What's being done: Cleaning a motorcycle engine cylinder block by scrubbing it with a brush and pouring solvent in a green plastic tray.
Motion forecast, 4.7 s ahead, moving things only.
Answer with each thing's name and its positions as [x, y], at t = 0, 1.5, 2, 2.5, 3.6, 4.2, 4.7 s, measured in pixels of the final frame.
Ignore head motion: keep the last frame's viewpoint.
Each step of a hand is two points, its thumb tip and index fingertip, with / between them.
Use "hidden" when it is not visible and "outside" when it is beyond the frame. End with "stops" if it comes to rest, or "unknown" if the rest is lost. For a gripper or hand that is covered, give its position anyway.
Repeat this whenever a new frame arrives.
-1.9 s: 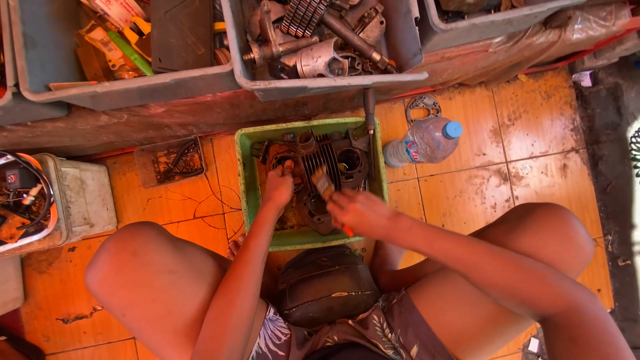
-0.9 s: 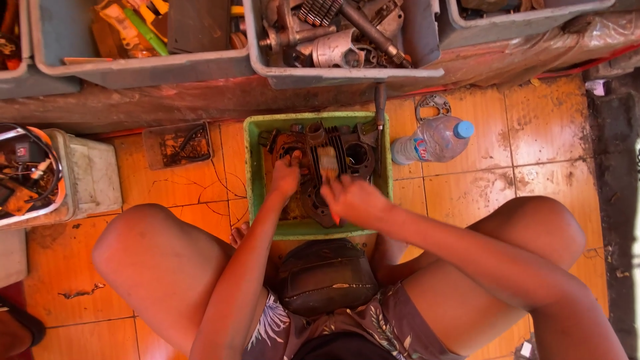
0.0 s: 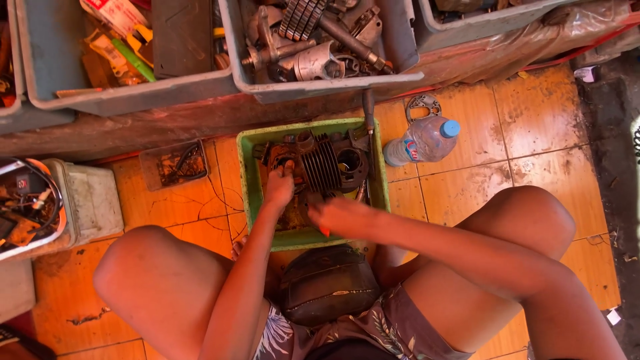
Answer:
paintbrush with orange-tipped handle: [319, 214] [318, 206] [300, 207] [301, 208] [299, 210] [303, 208] [322, 185]
left hand: [291, 161]/[282, 170] [288, 161]/[285, 167] [287, 165]/[290, 168] [284, 160]/[287, 167] [257, 148]/[296, 157] [258, 151]/[290, 159] [293, 157]/[288, 164]
right hand: [336, 219]/[323, 216] [312, 214]/[315, 207] [298, 216]/[302, 206] [296, 213]/[302, 200] [294, 210]/[297, 197] [300, 208]/[303, 196] [317, 196]/[313, 196]

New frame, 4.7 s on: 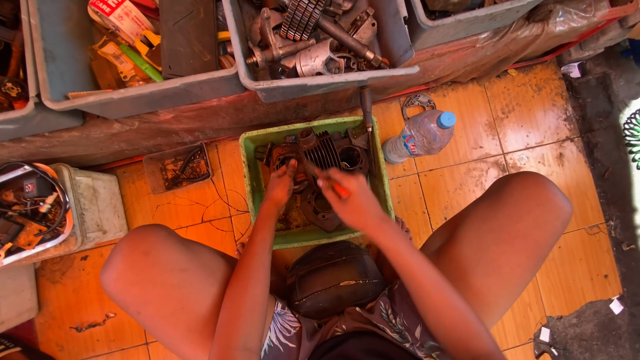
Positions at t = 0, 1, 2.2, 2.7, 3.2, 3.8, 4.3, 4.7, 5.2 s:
paintbrush with orange-tipped handle: [326, 179] [367, 146] [352, 157] [344, 156] [344, 149] [344, 143] [363, 142] [340, 161] [315, 156]
left hand: [295, 157]/[290, 165] [300, 155]/[288, 165] [297, 160]/[288, 168] [292, 159]/[283, 167] [296, 167]/[295, 176] [287, 163]/[286, 173] [321, 157]/[318, 153] [336, 167]/[334, 165] [318, 154]/[316, 164]
right hand: [321, 190]/[317, 190] [354, 148]/[370, 162] [338, 149]/[344, 163] [329, 153]/[338, 157] [330, 145]/[341, 162] [330, 139]/[340, 154] [348, 129]/[354, 145] [339, 167]/[340, 151] [404, 155]/[456, 145]

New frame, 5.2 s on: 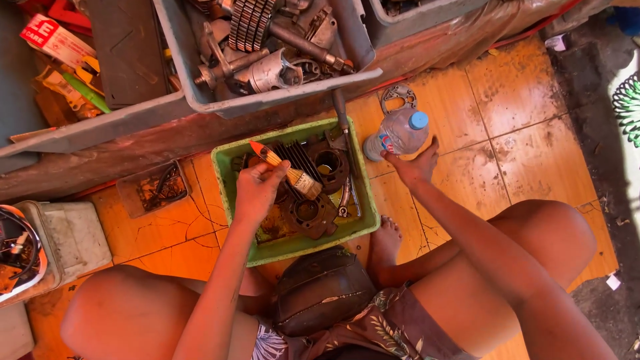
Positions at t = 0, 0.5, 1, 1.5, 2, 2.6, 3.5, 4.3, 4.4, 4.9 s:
paintbrush with orange-tipped handle: [285, 169] [280, 171] [263, 177] [248, 175] [242, 175] [238, 174] [226, 170] [235, 168] [235, 168] [240, 171]
clear plastic bottle with blue cap: [397, 135] [349, 143] [415, 170] [412, 148] [391, 144] [396, 143] [386, 153] [401, 165] [387, 163] [415, 156]
left hand: [287, 167]/[287, 177] [283, 171]/[277, 175] [261, 182]/[253, 178] [252, 178]/[250, 175] [245, 176]/[244, 173] [240, 178]/[237, 175] [232, 172]/[224, 170] [239, 172]/[234, 170] [238, 172]/[234, 170] [246, 175]/[242, 170]
right hand: [382, 154]/[435, 138] [346, 158]/[352, 123] [365, 186]/[355, 153] [353, 178]/[346, 153] [334, 171]/[329, 153] [333, 180]/[337, 159] [339, 181]/[316, 157] [374, 172]/[358, 136] [377, 173]/[361, 134] [405, 171]/[427, 152]

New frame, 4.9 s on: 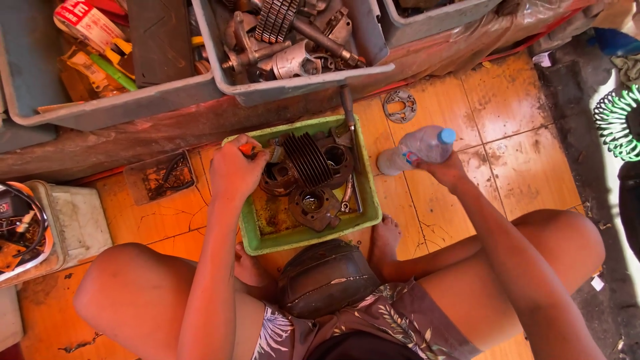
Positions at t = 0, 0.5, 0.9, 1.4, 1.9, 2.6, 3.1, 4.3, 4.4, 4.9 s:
paintbrush with orange-tipped handle: [259, 152] [312, 165] [298, 153] [276, 166] [275, 152] [276, 171] [264, 160] [314, 163] [313, 153] [321, 197]
dark finned engine cylinder part: [302, 160] [302, 160] [302, 160] [282, 154] [290, 165] [291, 156] [291, 159] [297, 161] stops
left hand: [265, 156]/[260, 152] [314, 165]/[312, 156] [273, 137]/[267, 135] [264, 185]/[272, 184] [274, 188]/[280, 183] [272, 185]/[278, 181] [275, 184]/[280, 181] [277, 183]/[282, 182] stops
right hand: [408, 165]/[428, 149] [332, 190]/[325, 147] [293, 162]/[291, 160] [274, 172]/[276, 169] [267, 154]/[276, 158] [285, 181]/[283, 179] [266, 166]/[270, 167] [313, 169]/[309, 171] [314, 157]/[303, 156] [331, 199]/[323, 203]

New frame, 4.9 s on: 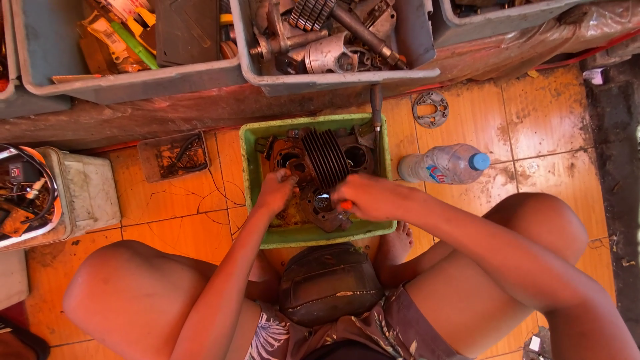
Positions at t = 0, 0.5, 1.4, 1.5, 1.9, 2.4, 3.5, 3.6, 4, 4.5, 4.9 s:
paintbrush with orange-tipped handle: [337, 202] [344, 189] [335, 215] [333, 208] [338, 226] [336, 196] [331, 211] [332, 227] [332, 229] [334, 222] [322, 185]
right hand: [348, 206]/[339, 209] [346, 200]/[333, 196] [336, 228]/[325, 222] [339, 221]/[326, 216] [356, 225]/[338, 222] [349, 202]/[341, 195] [352, 217]/[336, 218] [352, 227]/[336, 227] [349, 229]/[335, 228] [344, 223]/[333, 221] [323, 193]/[319, 192]

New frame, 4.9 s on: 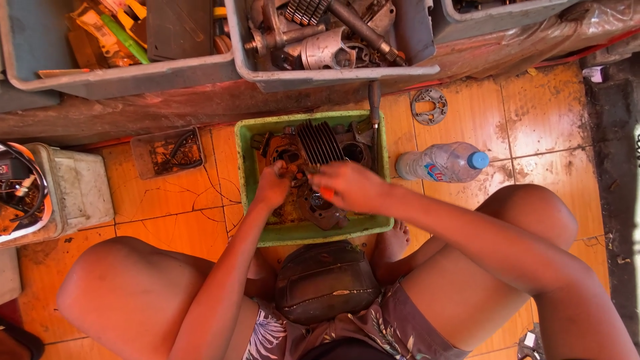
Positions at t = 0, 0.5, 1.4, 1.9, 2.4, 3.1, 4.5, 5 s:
paintbrush with orange-tipped handle: [318, 182] [304, 159] [293, 127] [282, 144] [283, 175] [293, 219] [280, 137] [286, 130]
left hand: [293, 174]/[289, 169] [287, 163]/[292, 164] [288, 167]/[290, 165] [286, 169]/[287, 165] [288, 177]/[291, 174] [263, 151]/[286, 162] [256, 153]/[288, 165] [254, 151]/[288, 163]
right hand: [319, 189]/[316, 189] [299, 167]/[304, 170] [283, 125]/[296, 114] [283, 158]/[292, 153] [297, 171]/[287, 170] [310, 222]/[306, 224] [275, 144]/[279, 143] [282, 140]/[289, 139]

